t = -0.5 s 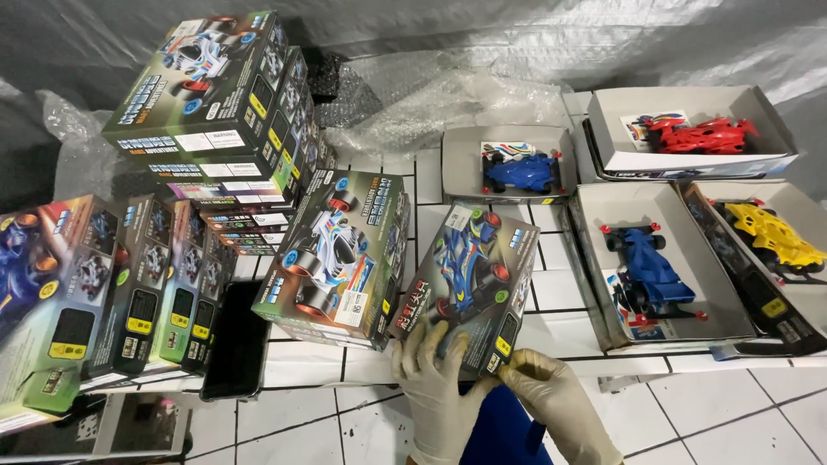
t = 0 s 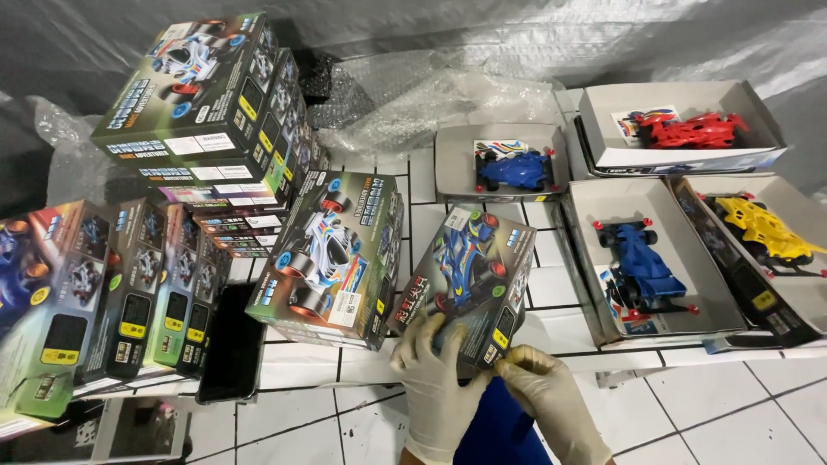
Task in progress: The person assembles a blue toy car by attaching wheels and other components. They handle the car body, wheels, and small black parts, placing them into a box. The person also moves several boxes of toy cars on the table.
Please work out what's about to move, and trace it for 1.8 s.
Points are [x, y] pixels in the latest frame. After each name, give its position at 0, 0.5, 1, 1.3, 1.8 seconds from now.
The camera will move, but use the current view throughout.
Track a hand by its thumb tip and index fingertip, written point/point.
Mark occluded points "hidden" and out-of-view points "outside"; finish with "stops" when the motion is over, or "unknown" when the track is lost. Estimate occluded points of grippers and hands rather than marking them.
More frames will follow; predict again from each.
toy car box with blue racer picture and red label: [465, 284] [465, 285] [460, 280] [457, 288] [471, 314]
left hand: [495, 368]/[463, 327] [487, 365]/[459, 329] [490, 376]/[462, 334] [454, 379]/[448, 351] [431, 388]/[414, 365]
right hand: [497, 365]/[505, 368] [496, 356]/[495, 349] [496, 361]/[502, 321] [493, 349]/[501, 313] [526, 384]/[525, 365]

